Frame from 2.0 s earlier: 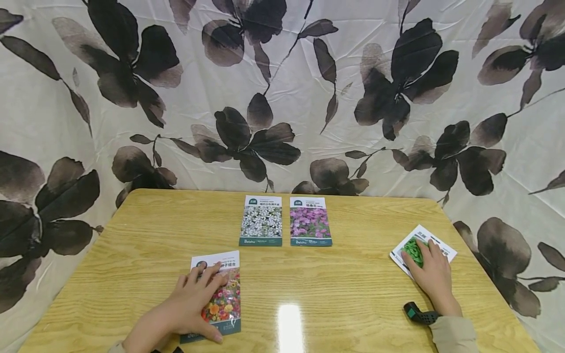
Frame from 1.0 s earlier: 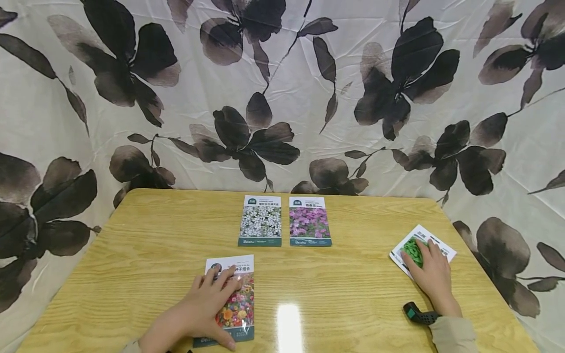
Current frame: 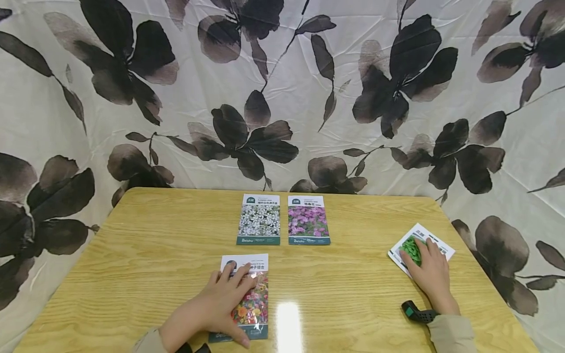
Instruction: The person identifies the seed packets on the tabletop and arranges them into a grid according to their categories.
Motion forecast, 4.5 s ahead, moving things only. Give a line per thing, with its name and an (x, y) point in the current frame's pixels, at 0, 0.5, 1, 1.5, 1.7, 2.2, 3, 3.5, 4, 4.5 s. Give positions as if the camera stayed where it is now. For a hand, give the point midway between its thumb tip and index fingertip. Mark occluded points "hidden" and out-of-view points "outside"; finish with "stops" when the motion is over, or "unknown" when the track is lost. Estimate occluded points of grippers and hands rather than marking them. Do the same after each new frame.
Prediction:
colorful mixed flower seed packet: (241, 296) (248, 295) (250, 293) (255, 291) stops
green herb seed packet: (422, 253) (422, 253) (422, 253) (422, 253) (422, 253) (420, 252) (415, 254) (410, 254) (404, 256) (401, 258)
left hand: (250, 305) (256, 304) (257, 302) stops

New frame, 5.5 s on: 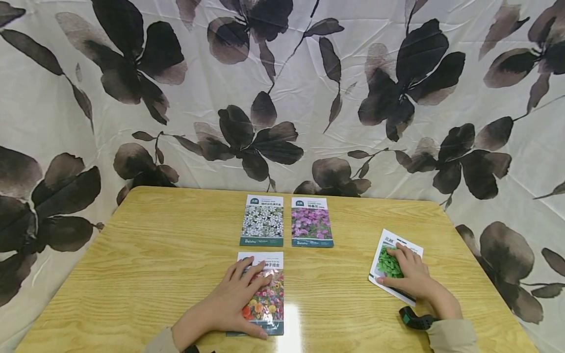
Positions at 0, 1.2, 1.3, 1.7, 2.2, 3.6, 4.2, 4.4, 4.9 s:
green herb seed packet: (397, 265) (390, 267) (390, 268) (386, 271) (382, 274) (370, 286) (366, 289) (365, 290) (362, 292)
right hand: (372, 262) (364, 267) (363, 268) (358, 271) (354, 275) (343, 286) (339, 291) (338, 293) (334, 296)

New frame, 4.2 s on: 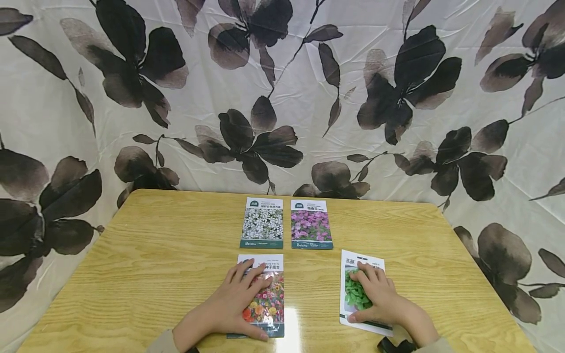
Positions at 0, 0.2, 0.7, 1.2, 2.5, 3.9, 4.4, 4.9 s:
green herb seed packet: (365, 291) (364, 292) (360, 295) (356, 297) (339, 298) (320, 297) (316, 295) (316, 294)
right hand: (338, 294) (337, 295) (333, 299) (329, 300) (313, 304) (295, 303) (291, 298) (292, 298)

